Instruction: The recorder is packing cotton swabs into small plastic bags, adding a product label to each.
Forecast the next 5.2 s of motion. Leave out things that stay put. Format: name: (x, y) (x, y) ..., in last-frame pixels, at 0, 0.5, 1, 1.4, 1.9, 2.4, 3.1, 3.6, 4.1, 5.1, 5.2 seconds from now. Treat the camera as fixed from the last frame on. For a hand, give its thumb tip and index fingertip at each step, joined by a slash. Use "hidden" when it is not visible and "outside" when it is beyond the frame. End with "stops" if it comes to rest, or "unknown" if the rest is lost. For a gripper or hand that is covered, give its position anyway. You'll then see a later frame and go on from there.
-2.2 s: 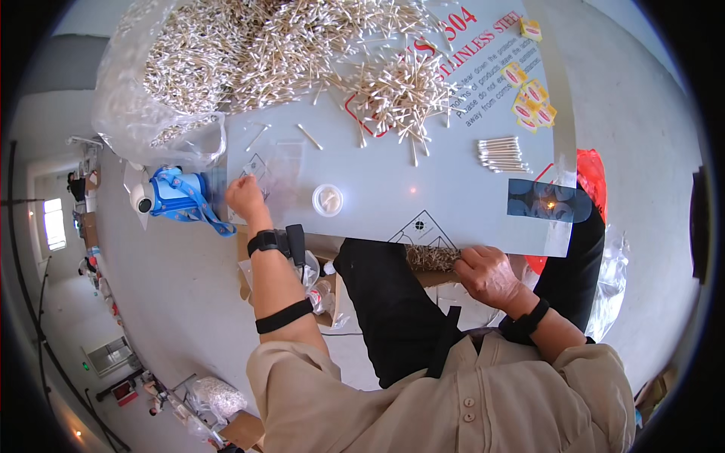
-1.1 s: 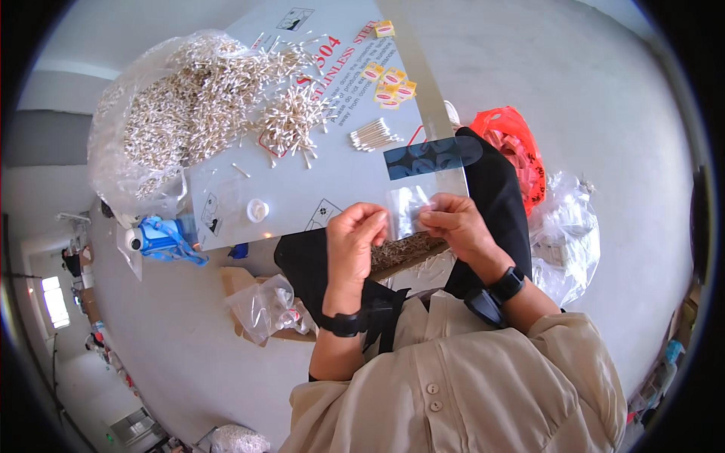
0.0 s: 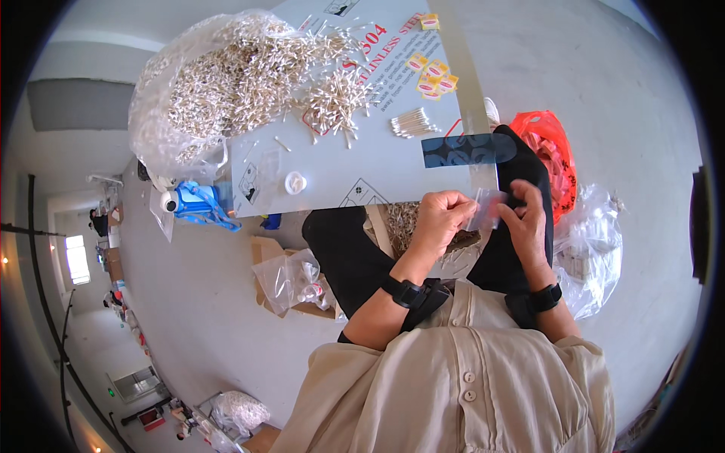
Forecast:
small clear plastic bag: (486, 210) (492, 190) (506, 183) (526, 150) (531, 133) (527, 137) (504, 148) stops
row of cotton swabs: (412, 123) (412, 123) (412, 123) (412, 123) (412, 123) (412, 123) (412, 123) (412, 123) (412, 123) (423, 150) (423, 151)
left hand: (473, 204)/(475, 212) (488, 191)/(476, 198) (487, 171)/(479, 174) (504, 140)/(509, 138) (508, 133)/(504, 128) (494, 134)/(497, 131) (475, 137)/(471, 133) (472, 138)/(469, 129) (421, 153)/(398, 120) (406, 138)/(398, 119) (409, 141)/(396, 120)
right hand: (499, 205)/(502, 196) (488, 187)/(487, 194) (496, 176)/(495, 186) (528, 150)/(531, 159) (513, 147)/(509, 151) (508, 154)/(505, 159) (470, 164)/(476, 176) (469, 169)/(476, 178) (454, 137)/(454, 126) (438, 132)/(431, 123) (440, 132)/(433, 123)

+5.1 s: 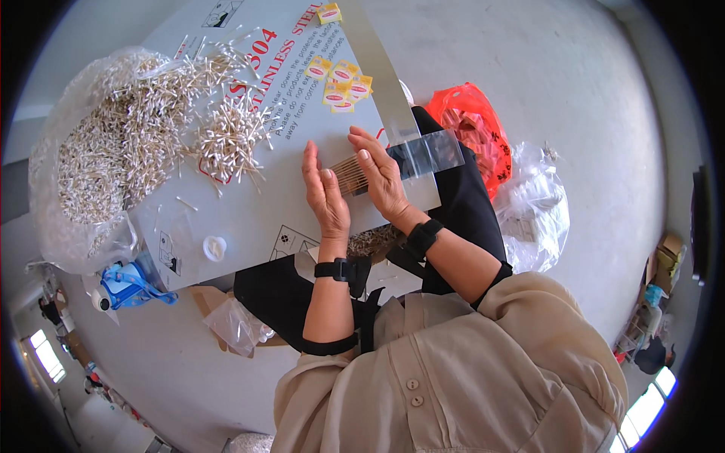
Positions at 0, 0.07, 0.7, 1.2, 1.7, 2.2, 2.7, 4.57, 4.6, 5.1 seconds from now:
left hand: (326, 168)/(310, 144) (329, 171)/(309, 146) (368, 202)/(335, 168) (329, 182)/(327, 170) (315, 157)/(317, 155) (326, 166)/(314, 148) (321, 170)/(304, 147) (309, 165)/(307, 157) (310, 163)/(308, 154) (303, 150)/(302, 148)
right hand: (361, 151)/(350, 139) (364, 150)/(352, 139) (372, 158)/(359, 146) (367, 156)/(358, 147) (368, 156)/(360, 149) (364, 156)/(355, 143) (363, 153)/(355, 140) (364, 154)/(361, 151) stops

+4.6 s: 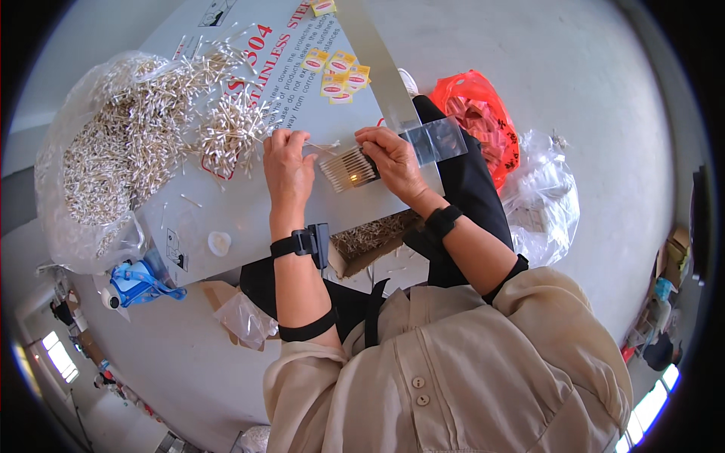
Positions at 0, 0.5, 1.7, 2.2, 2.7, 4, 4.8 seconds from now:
row of cotton swabs: (347, 169) (347, 170) (342, 165) (342, 162) (352, 164) (363, 163) (361, 164)
left hand: (310, 155)/(308, 146) (304, 143)/(302, 140) (314, 151)/(315, 144) (315, 142)/(307, 126) (325, 147)/(325, 131) (381, 188)/(344, 149) unknown
right hand: (365, 144)/(361, 142) (365, 147)/(360, 142) (347, 130)/(339, 122) (348, 127)/(340, 116) (364, 136)/(359, 124) (391, 169)/(387, 162) (384, 179)/(382, 171)

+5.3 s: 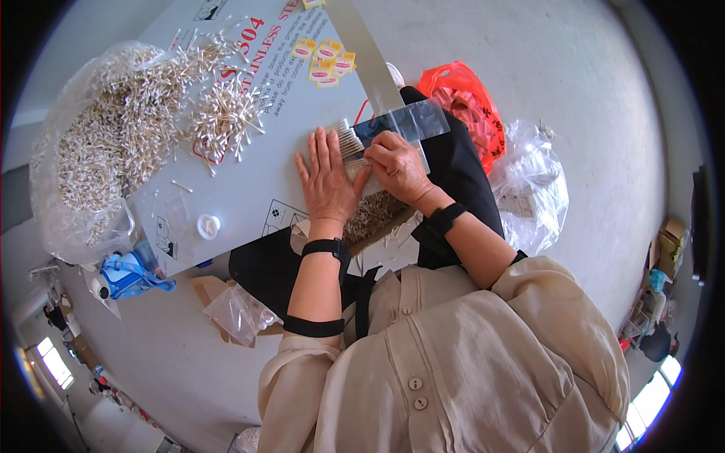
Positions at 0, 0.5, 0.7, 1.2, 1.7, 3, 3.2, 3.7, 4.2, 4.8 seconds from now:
single cotton swab: hidden hidden hidden hidden hidden hidden hidden (319, 123) (301, 92) (301, 92)
right hand: (372, 161)/(368, 154) (370, 157)/(366, 150) (369, 154)/(364, 145) (366, 152)/(363, 144) (361, 148)/(359, 142) (358, 136)/(356, 131) (355, 135)/(356, 133) (341, 119)/(342, 119) (349, 126)/(350, 125) (341, 121)/(338, 116)

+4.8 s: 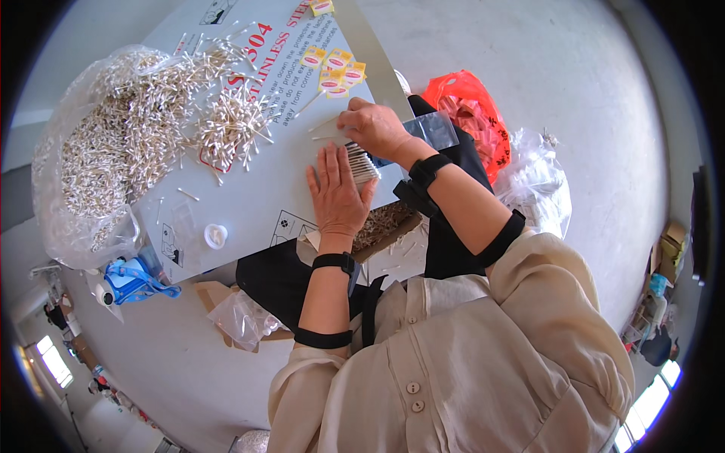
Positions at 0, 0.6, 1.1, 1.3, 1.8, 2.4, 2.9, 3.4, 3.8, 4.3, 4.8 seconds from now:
left hand: (373, 180)/(341, 147) (373, 178)/(339, 147) (358, 173)/(332, 143) (350, 164)/(322, 138) (332, 161)/(333, 155) (332, 153)/(319, 135) (358, 172)/(327, 143) unknown
right hand: (350, 132)/(346, 126) (359, 141)/(355, 141) (376, 146)/(367, 133) (367, 140)/(361, 125) (367, 139)/(360, 125) (362, 139)/(354, 126) (374, 141)/(368, 129) (382, 176)/(383, 175) (381, 181)/(381, 179) (377, 178)/(379, 176) (377, 173)/(376, 165)

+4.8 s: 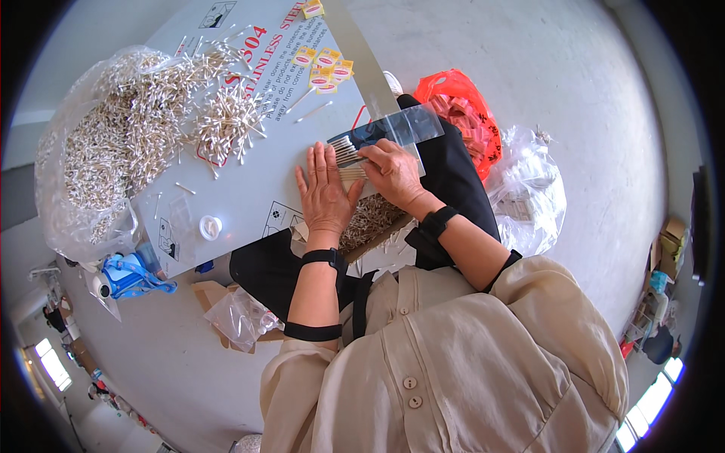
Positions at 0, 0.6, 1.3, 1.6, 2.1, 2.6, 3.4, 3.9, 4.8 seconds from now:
single cotton swab: hidden hidden hidden (336, 139) hidden hidden (313, 119) stops
right hand: (366, 165)/(365, 157) (362, 161)/(360, 152) (353, 143)/(352, 140) (351, 139)/(352, 139) (341, 129)/(343, 129) (335, 128)/(338, 125) (362, 166)/(344, 146) (364, 148)/(357, 120) (354, 137)/(348, 117)

